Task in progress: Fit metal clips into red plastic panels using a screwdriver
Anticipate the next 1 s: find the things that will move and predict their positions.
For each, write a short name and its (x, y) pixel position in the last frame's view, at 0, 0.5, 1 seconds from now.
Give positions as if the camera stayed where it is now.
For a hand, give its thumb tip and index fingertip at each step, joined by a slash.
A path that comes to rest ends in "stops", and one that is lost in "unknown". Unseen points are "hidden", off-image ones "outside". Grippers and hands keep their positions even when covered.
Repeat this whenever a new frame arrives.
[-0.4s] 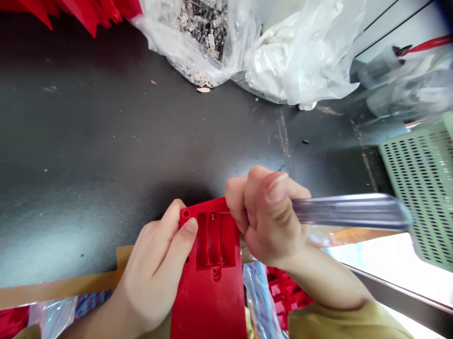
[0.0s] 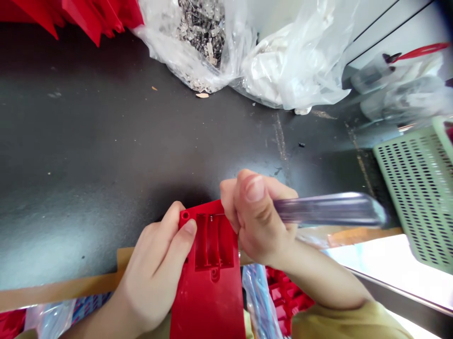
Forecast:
screwdriver with clear purple handle: (287, 211) (301, 194) (318, 200)
right hand: (253, 178)/(251, 222) (310, 139)/(281, 211) unknown

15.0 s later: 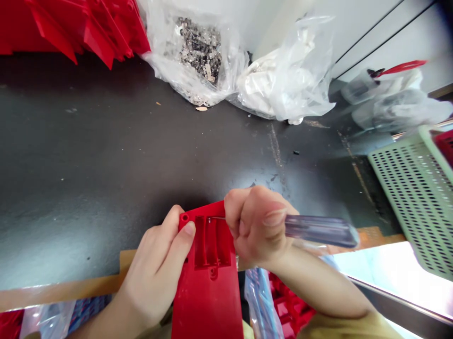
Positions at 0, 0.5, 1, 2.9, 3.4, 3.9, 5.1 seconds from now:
screwdriver with clear purple handle: hidden (280, 223) (273, 238) hidden (291, 229) (299, 226) hidden

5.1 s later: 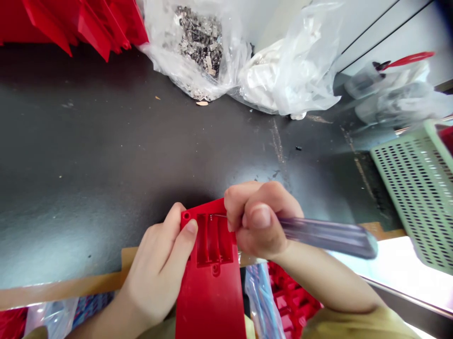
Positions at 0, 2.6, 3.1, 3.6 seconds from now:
screwdriver with clear purple handle: hidden (266, 210) (272, 210) (279, 209)

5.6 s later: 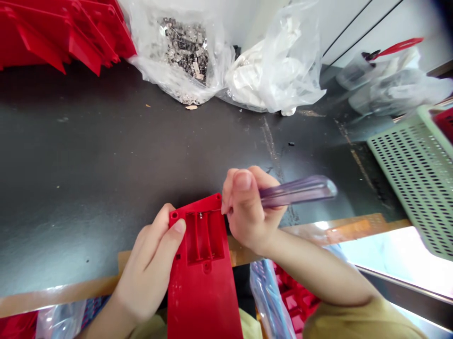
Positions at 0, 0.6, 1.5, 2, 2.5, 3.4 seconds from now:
red plastic panel: (202, 270) (201, 276) (214, 214) (170, 205) (162, 207) (166, 206)
screwdriver with clear purple handle: (262, 199) (256, 206) (372, 211) (303, 225) (270, 236) (211, 242)
left hand: (188, 216)/(180, 238) (184, 214)/(177, 238) (172, 251)/(177, 238) (155, 243)/(166, 238) (172, 255)/(166, 202) (174, 268)/(171, 204)
right hand: (238, 176)/(242, 210) (226, 187)/(237, 214) (419, 179)/(351, 201) (318, 214)/(281, 210) (299, 215)/(264, 223) (214, 249)/(202, 243)

